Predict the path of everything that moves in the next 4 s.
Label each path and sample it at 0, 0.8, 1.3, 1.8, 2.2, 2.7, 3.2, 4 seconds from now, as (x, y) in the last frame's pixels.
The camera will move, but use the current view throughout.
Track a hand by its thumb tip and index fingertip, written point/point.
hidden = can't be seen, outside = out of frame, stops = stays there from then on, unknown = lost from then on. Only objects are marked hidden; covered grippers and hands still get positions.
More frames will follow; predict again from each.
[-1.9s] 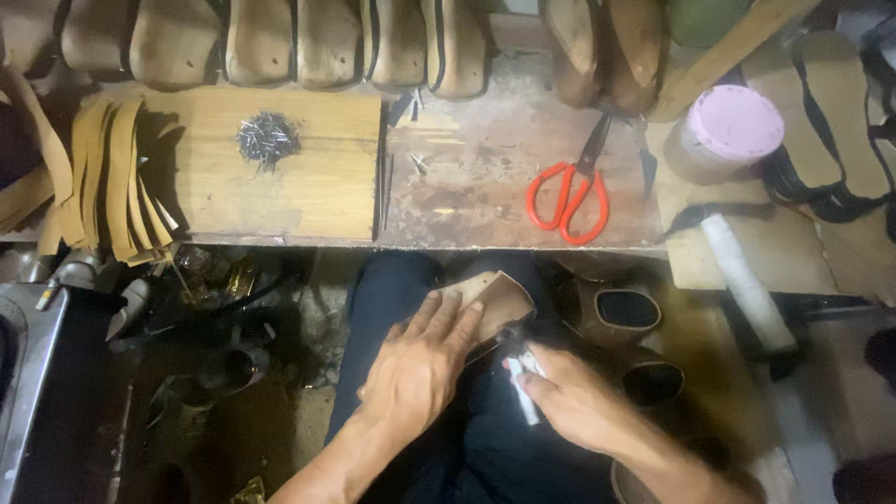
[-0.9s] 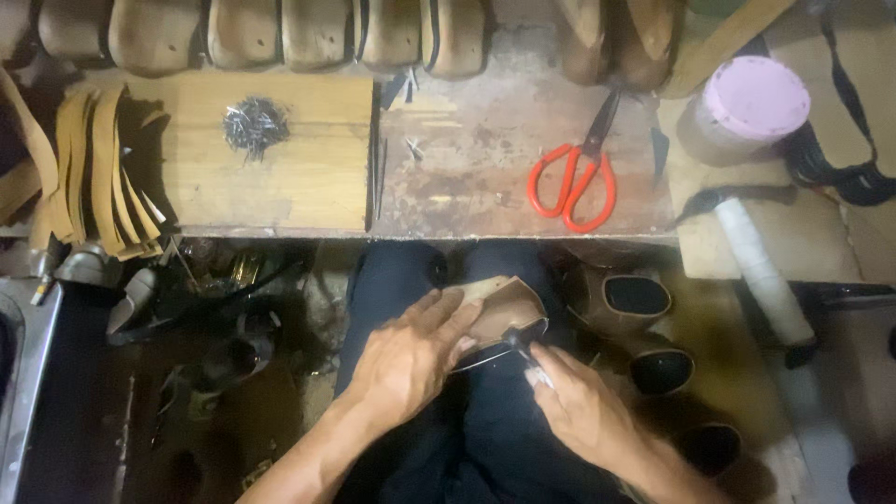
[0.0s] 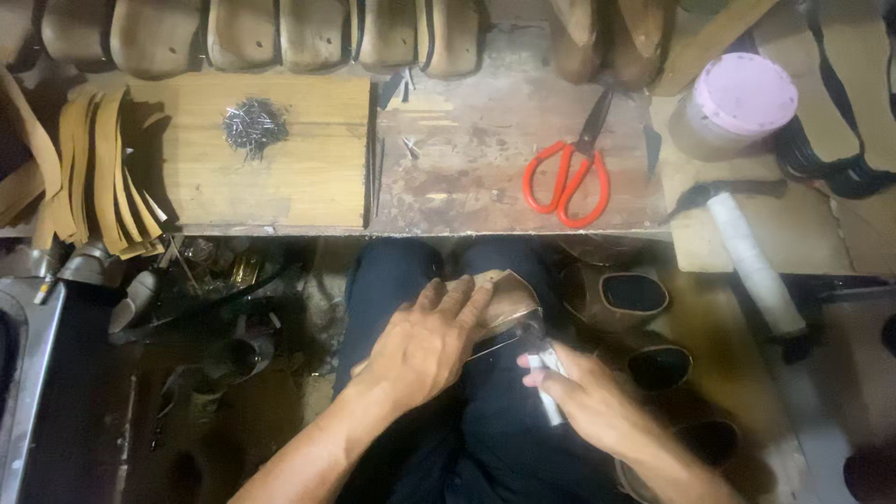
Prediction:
brown shoe upper on a last: (483, 311) (487, 311) (483, 312) (486, 312) (447, 324) (455, 317) (456, 308) (452, 309)
white-handled metal pincers: (543, 370) (533, 337) (541, 348) (578, 361) (510, 388) (458, 390) (453, 370) (507, 398)
left hand: (466, 337)/(480, 283) (486, 322)/(484, 290) (478, 319)/(480, 272) (467, 335)/(478, 272) (407, 329)/(427, 300) (410, 363)/(412, 317) (427, 333)/(430, 299) (421, 355)/(423, 290)
right hand: (541, 380)/(524, 363) (550, 364)/(546, 318) (545, 373)/(549, 362) (566, 364)/(562, 349) (512, 397)/(503, 397) (462, 418)/(464, 371) (454, 387)/(458, 364) (476, 392)/(477, 389)

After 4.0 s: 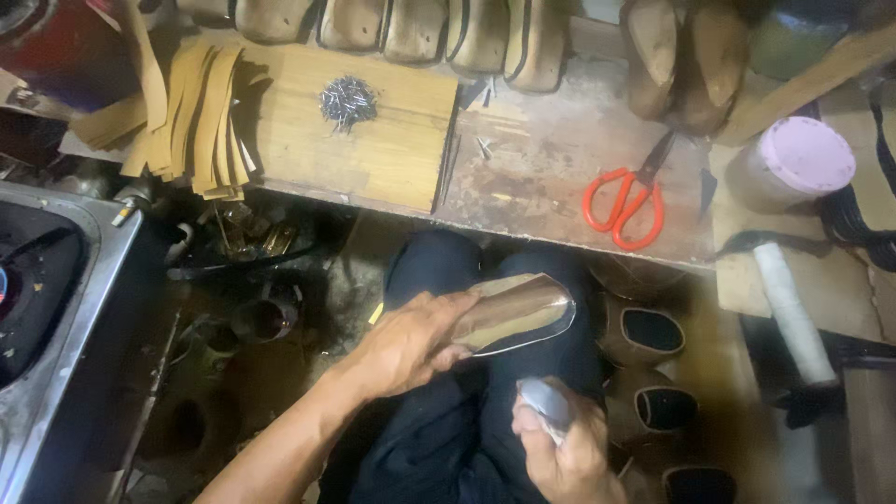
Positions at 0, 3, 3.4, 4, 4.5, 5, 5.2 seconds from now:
brown shoe upper on a last: (493, 316) (480, 317) (516, 333) (515, 316) (518, 318) (529, 321) (529, 321)
white-handled metal pincers: (546, 407) (572, 367) (590, 364) (499, 390) (501, 377) (496, 392) (531, 390)
left hand: (460, 354)/(472, 293) outside (560, 322)/(572, 286) (462, 350)/(487, 304) (461, 360)/(491, 310) (490, 346)/(512, 302) (484, 349)/(511, 303)
right hand: (516, 397)/(517, 394) (558, 365)/(562, 341) (578, 362)/(580, 339) (496, 400)/(486, 375) (506, 399)/(513, 370) (505, 392)/(496, 370) (526, 402)/(519, 383)

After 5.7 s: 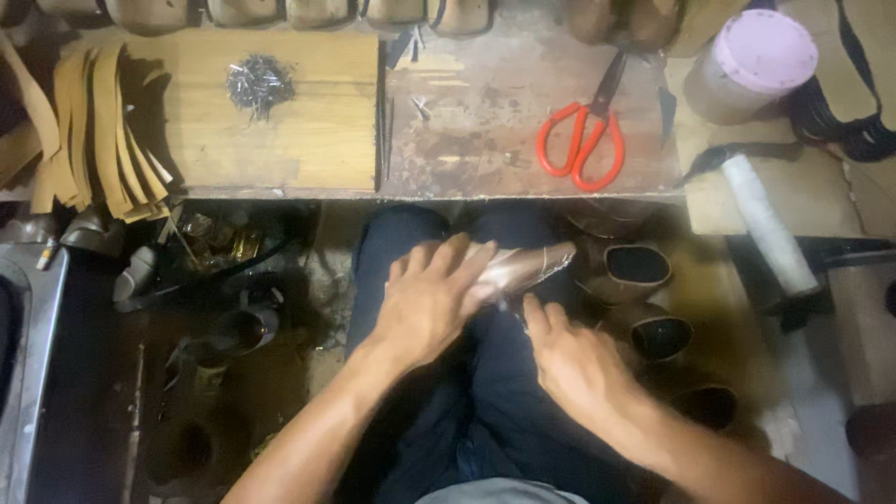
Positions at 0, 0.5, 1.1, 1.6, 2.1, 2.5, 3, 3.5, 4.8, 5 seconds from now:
brown shoe upper on a last: (504, 270) (507, 269) (500, 266) (484, 261) (472, 259) (473, 260) (466, 361) (507, 382) (511, 406) (511, 398)
white-handled metal pincers: (518, 314) (584, 334) (565, 321) (539, 279) (576, 326) (569, 318) (583, 319) (547, 377) (536, 369) (549, 357)
left hand: (482, 299)/(490, 248) (480, 290)/(497, 230) (480, 286)/(497, 224) (437, 288)/(450, 227) (393, 280)/(403, 249) (395, 281)/(405, 247) (401, 316)/(426, 273) (476, 281)/(507, 282) (508, 313)/(523, 318) (488, 290)/(511, 306)
right hand: (551, 352)/(540, 303) (547, 330)/(554, 305) (544, 316)/(550, 300) (536, 295)/(542, 297) (548, 322)/(537, 303) (546, 320)/(540, 314) (569, 331)/(556, 308) (554, 395)/(526, 379) (536, 381)/(545, 366) (553, 380)/(556, 371)

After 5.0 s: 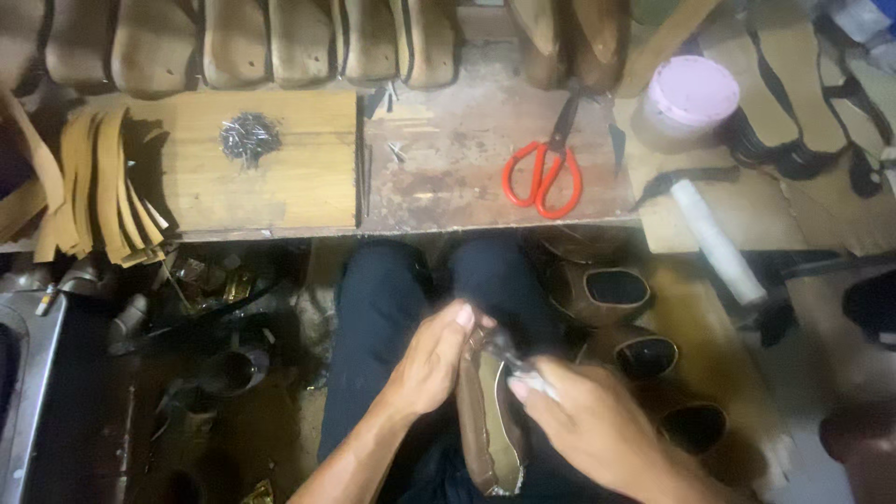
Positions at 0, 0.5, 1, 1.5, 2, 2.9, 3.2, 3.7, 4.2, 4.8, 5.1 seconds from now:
brown shoe upper on a last: (490, 417) (491, 410) (495, 408) (502, 412) (500, 417) (505, 427) (499, 428) (502, 430) (490, 408) (473, 401) (413, 312)
white-handled metal pincers: (524, 375) (533, 378) (527, 351) (549, 367) (541, 377) (541, 389) (532, 402) (530, 405) (595, 462) (502, 389) (449, 357)
left hand: (462, 314)/(487, 329) (497, 378)/(492, 305) (501, 363)/(506, 301) (508, 357)/(510, 300) (500, 359)/(508, 314) (501, 373)/(517, 326) (491, 371)/(511, 334) (480, 373)/(499, 337) (465, 308)/(491, 321) (435, 306)/(460, 314) (398, 319)/(393, 285)
right hand: (528, 396)/(532, 389) (530, 394)/(531, 398) (548, 391)/(534, 331) (557, 394)/(538, 340) (536, 396)/(530, 339) (545, 414)/(543, 357) (530, 411)/(534, 369) (527, 426)/(531, 370) (546, 421)/(542, 378) (495, 401)/(500, 384) (447, 365)/(442, 361)

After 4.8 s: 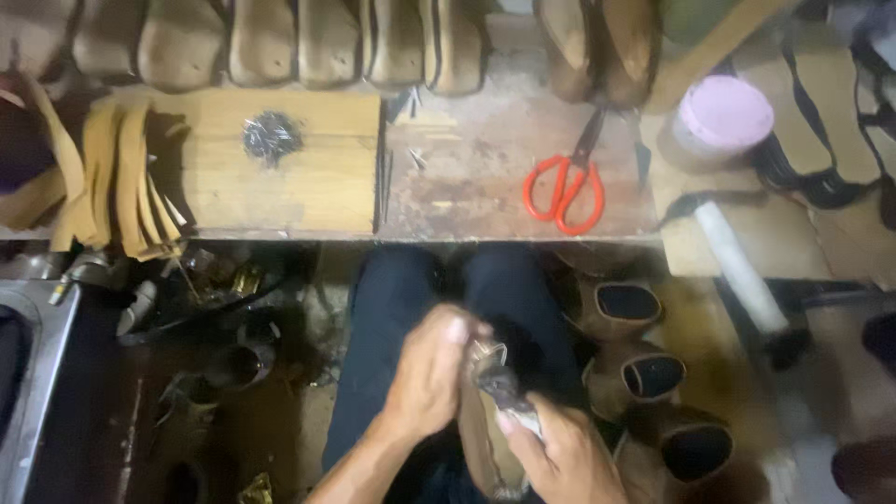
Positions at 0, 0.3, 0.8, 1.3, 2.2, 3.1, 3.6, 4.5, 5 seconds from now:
brown shoe upper on a last: (486, 420) (431, 328) (435, 322) (436, 326) (432, 333) (464, 304) stops
white-handled metal pincers: (515, 409) (465, 373) (437, 358) (435, 373) (439, 395) (512, 442) stops
hammer with white-wrapped handle: (736, 263) (736, 263) (736, 263) (736, 263) (736, 263) (736, 263) (719, 227) (459, 343) (471, 366)
left hand: (452, 321)/(475, 329) (416, 335)/(412, 299) (411, 334)/(409, 294) (404, 336)/(405, 305) (413, 366)/(421, 328) (425, 351)/(411, 289) (424, 345)/(418, 298) (423, 344)/(397, 289) (425, 343)/(398, 287)
right hand: (506, 417)/(510, 399) (459, 380)/(455, 375) (442, 361)/(432, 321) (438, 378)/(434, 335) (441, 412)/(439, 361) (620, 332)/(626, 309) (717, 242)/(735, 224) (453, 386)/(450, 344) (468, 398)/(460, 349)

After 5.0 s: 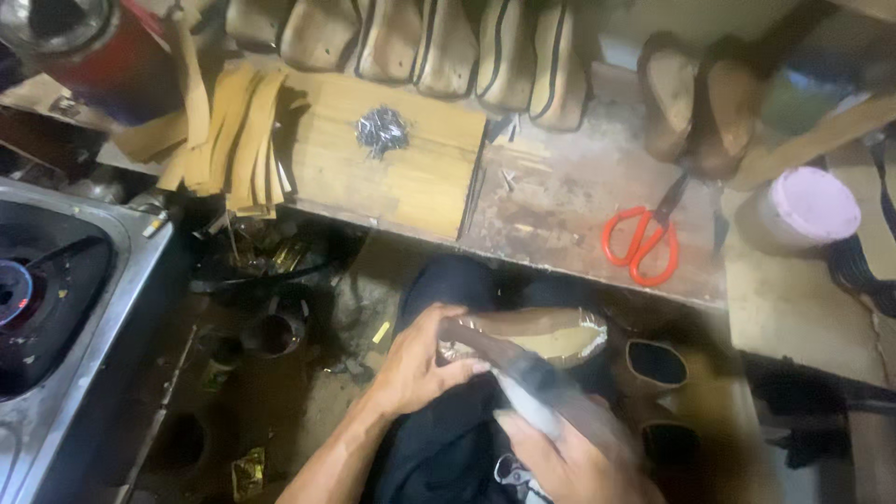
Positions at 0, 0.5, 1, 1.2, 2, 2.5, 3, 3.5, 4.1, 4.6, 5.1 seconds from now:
brown shoe upper on a last: (526, 337) (523, 334) (521, 333) (518, 337) (513, 341) (537, 349) (538, 347) (535, 347) (540, 349) (539, 351) (531, 356)
hammer with white-wrapped handle: (532, 406) (546, 437) (549, 437) (571, 386) (604, 394) (607, 410) (622, 407) (643, 408) (708, 419) (660, 419) (655, 429)
left hand: (479, 370)/(460, 309) (481, 361)/(464, 304) (475, 363)/(461, 305) (477, 365)/(459, 304) (470, 377)/(469, 309) (511, 349)/(518, 311) (506, 357)/(514, 313) (507, 361)/(513, 313) (504, 354)/(517, 311) (505, 354)/(520, 312) (510, 393)/(516, 320)
right hand: (520, 436)/(517, 385) (557, 475)/(535, 408) (505, 439)/(504, 385) (544, 401)/(551, 350) (575, 413)/(591, 385) (580, 425)/(591, 405) (591, 417)/(607, 414) (603, 416)/(612, 417) (660, 417)/(672, 400) (631, 437)/(645, 416) (622, 440)/(633, 433)

